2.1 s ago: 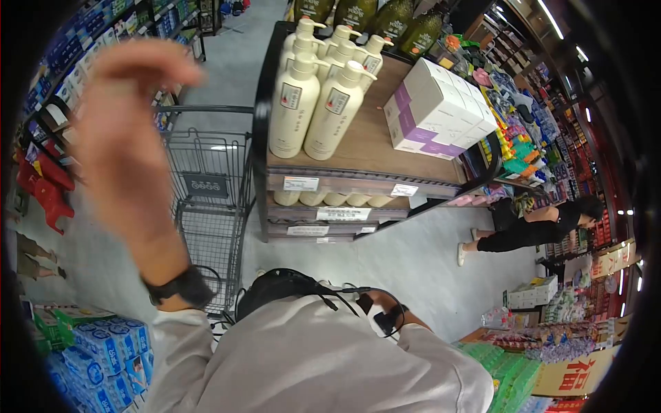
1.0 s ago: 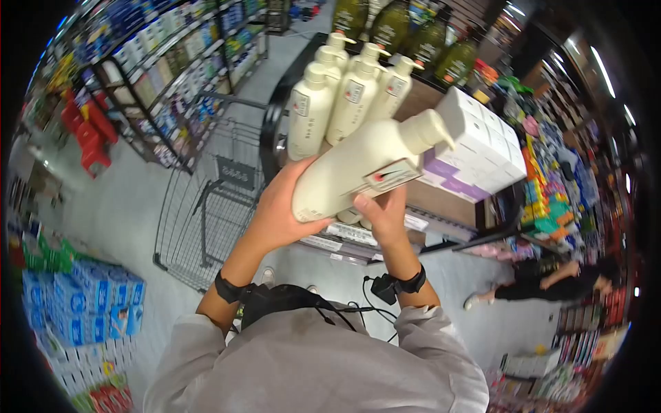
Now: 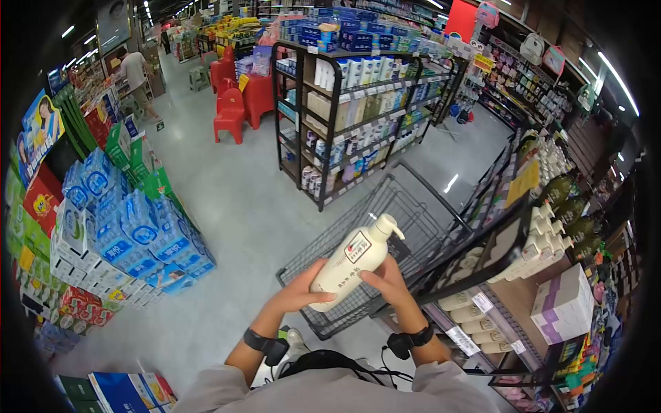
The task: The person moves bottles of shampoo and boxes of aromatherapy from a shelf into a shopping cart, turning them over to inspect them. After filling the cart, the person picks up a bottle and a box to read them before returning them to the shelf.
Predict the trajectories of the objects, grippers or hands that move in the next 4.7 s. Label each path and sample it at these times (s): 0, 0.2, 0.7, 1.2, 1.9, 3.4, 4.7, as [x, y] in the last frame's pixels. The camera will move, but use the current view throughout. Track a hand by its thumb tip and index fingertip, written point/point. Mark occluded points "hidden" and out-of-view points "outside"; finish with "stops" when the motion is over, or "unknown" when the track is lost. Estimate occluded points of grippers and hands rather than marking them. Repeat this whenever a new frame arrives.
cream pump shampoo bottle: [350, 264] [340, 249] [370, 230] [364, 229] [356, 233] stops
cream pump shampoo bottle: [532, 258] hidden hidden hidden hidden [527, 270] [377, 231]
left hand: [336, 296]/[337, 263] [341, 281]/[345, 249] [370, 250]/[365, 232] [359, 239]/[357, 228] [361, 238]/[357, 238] [492, 270]/[495, 250] [366, 232]/[378, 235]
right hand: [360, 275]/[361, 247] [339, 274]/[348, 246] [363, 244]/[375, 229] [361, 235]/[371, 225] [385, 233]/[384, 234] [519, 276]/[538, 276] [400, 211]/[391, 205]

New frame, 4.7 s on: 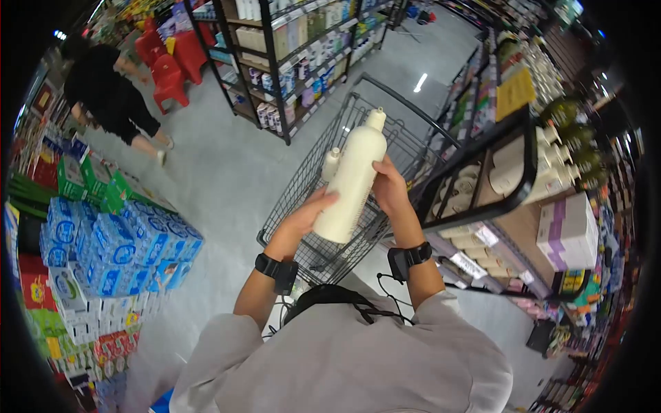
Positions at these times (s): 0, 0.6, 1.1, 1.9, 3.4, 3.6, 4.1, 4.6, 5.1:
cream pump shampoo bottle: [513, 173] hidden hidden hidden [545, 204] [555, 236] [482, 243] [351, 247] [370, 187]
left hand: [336, 191]/[353, 185] [355, 194]/[343, 177] [345, 182]/[333, 178] [374, 196]/[374, 198] [527, 234]/[536, 216] [538, 249]/[555, 225] [458, 279]/[470, 237] [329, 250]/[360, 257] [367, 209]/[361, 188]
right hand: [375, 156]/[361, 146] [347, 179]/[355, 167] [341, 172]/[348, 159] [386, 216]/[382, 214] [547, 209]/[566, 207] [556, 247]/[574, 240] [495, 266]/[525, 237] [369, 218]/[377, 196] [366, 185]/[381, 173]

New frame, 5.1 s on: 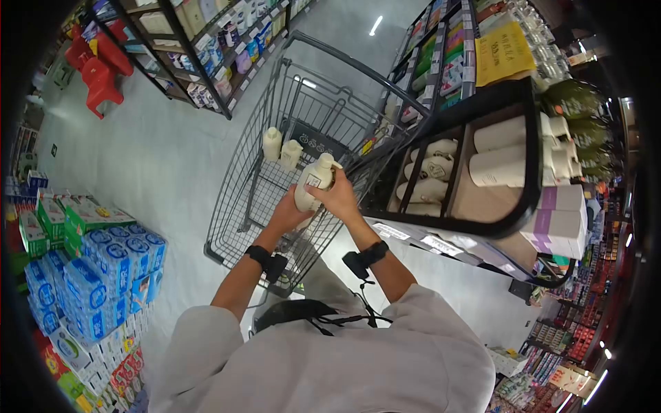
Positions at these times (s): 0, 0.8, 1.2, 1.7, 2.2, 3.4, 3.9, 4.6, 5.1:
cream pump shampoo bottle: [314, 184] [308, 162] stops
cream pump shampoo bottle: [546, 172] [546, 172] [546, 172] [546, 172] [547, 173] [391, 332] [285, 263] [329, 173] [324, 170]
left hand: [314, 211]/[303, 186] [304, 178]/[297, 164] [314, 180]/[315, 188] [448, 288]/[445, 283] [533, 207]/[538, 181] [349, 348]/[420, 327] [284, 301]/[282, 242] [330, 187]/[323, 168] [318, 189]/[308, 175]
right hand: [307, 190]/[326, 166] [304, 166]/[316, 153] [321, 202]/[320, 196] [463, 262]/[450, 271] [553, 179]/[561, 169] [444, 367]/[469, 290] [289, 300]/[295, 227] [329, 164]/[336, 162] [323, 164]/[334, 158]

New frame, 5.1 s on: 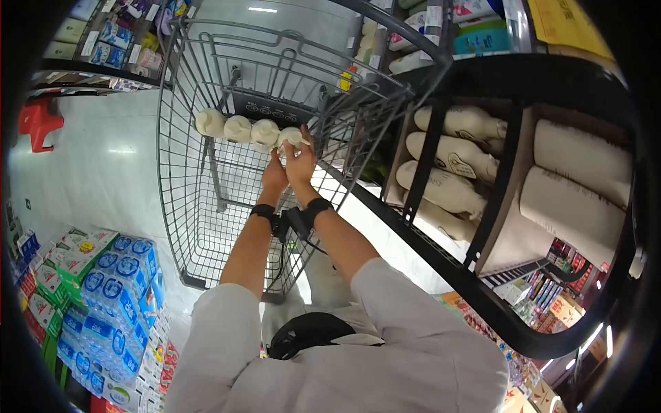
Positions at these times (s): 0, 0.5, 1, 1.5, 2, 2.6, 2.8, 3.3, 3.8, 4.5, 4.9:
cream pump shampoo bottle: [597, 248] [597, 248] [597, 248] [600, 238] [578, 299] [384, 411] [323, 407] [305, 238] [311, 157] [308, 152] [310, 150]
left hand: [289, 167]/[272, 149] [276, 210]/[277, 204] [460, 340]/[463, 330] [562, 227]/[575, 198] [553, 292]/[574, 284] outside/[406, 401] outside/[316, 381] [302, 260]/[286, 228] [313, 178]/[297, 159] [288, 174]/[289, 175] [300, 272]/[287, 284]
right hand: [286, 142]/[300, 128] [307, 217]/[299, 211] [474, 312]/[470, 309] [578, 252]/[594, 214] [562, 314]/[581, 285] outside/[434, 404] outside [303, 260]/[318, 244] [307, 163]/[315, 147] [317, 147]/[326, 129] [336, 286]/[331, 279]

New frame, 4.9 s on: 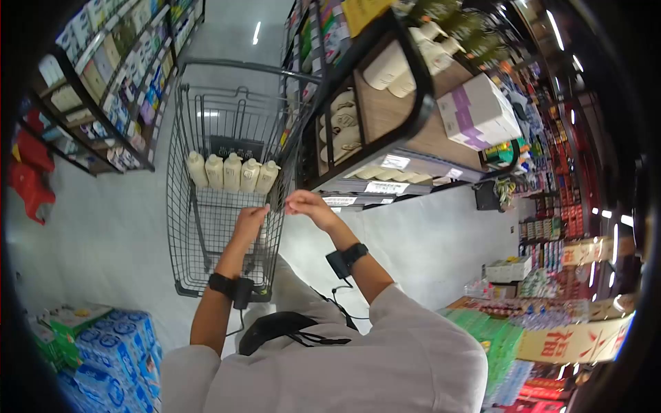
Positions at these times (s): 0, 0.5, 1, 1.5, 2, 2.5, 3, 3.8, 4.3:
cream pump shampoo bottle: [418, 72] [418, 72] [416, 61] [445, 100] [418, 169] [204, 290] [209, 204] [195, 178] [209, 119]
left hand: [267, 203]/[260, 221] [411, 202]/[413, 188] [417, 98]/[403, 72] [436, 133]/[434, 98] [427, 232]/[419, 192] [152, 347]/[222, 345] [210, 241]/[193, 219] [198, 197]/[187, 184] [184, 166]/[184, 162]
right hand: [292, 202]/[288, 202] [439, 173]/[430, 184] [427, 65]/[432, 55] [457, 114]/[465, 102] [453, 212]/[454, 159] [172, 355]/[159, 280] [192, 228]/[207, 199] [195, 180]/[203, 164] [258, 190]/[258, 182]

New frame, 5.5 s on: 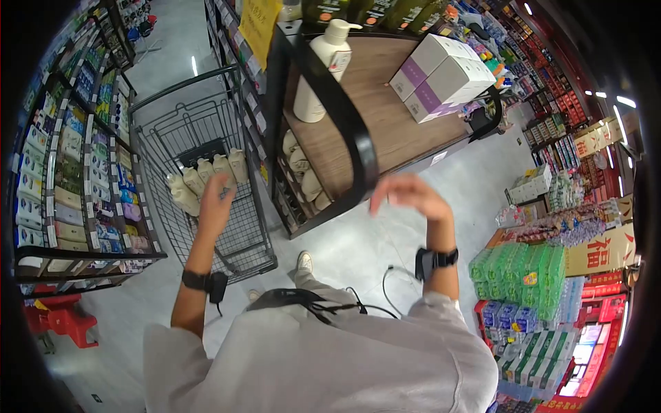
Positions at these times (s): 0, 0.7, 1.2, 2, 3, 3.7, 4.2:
cream pump shampoo bottle: [321, 75] [390, 105] [374, 171] [174, 194] [196, 199] stops
left hand: [233, 190]/[228, 176] [305, 155]/[311, 128] [209, 235]/[222, 194] [143, 207]/[187, 205] [204, 213]/[199, 214] [228, 215]/[229, 219] [419, 242]/[421, 230]
right hand: [390, 201]/[373, 195] [369, 128]/[384, 104] [328, 220]/[393, 129] [173, 164]/[191, 147] [193, 207]/[197, 187] [240, 234]/[237, 232] [431, 186]/[425, 184]

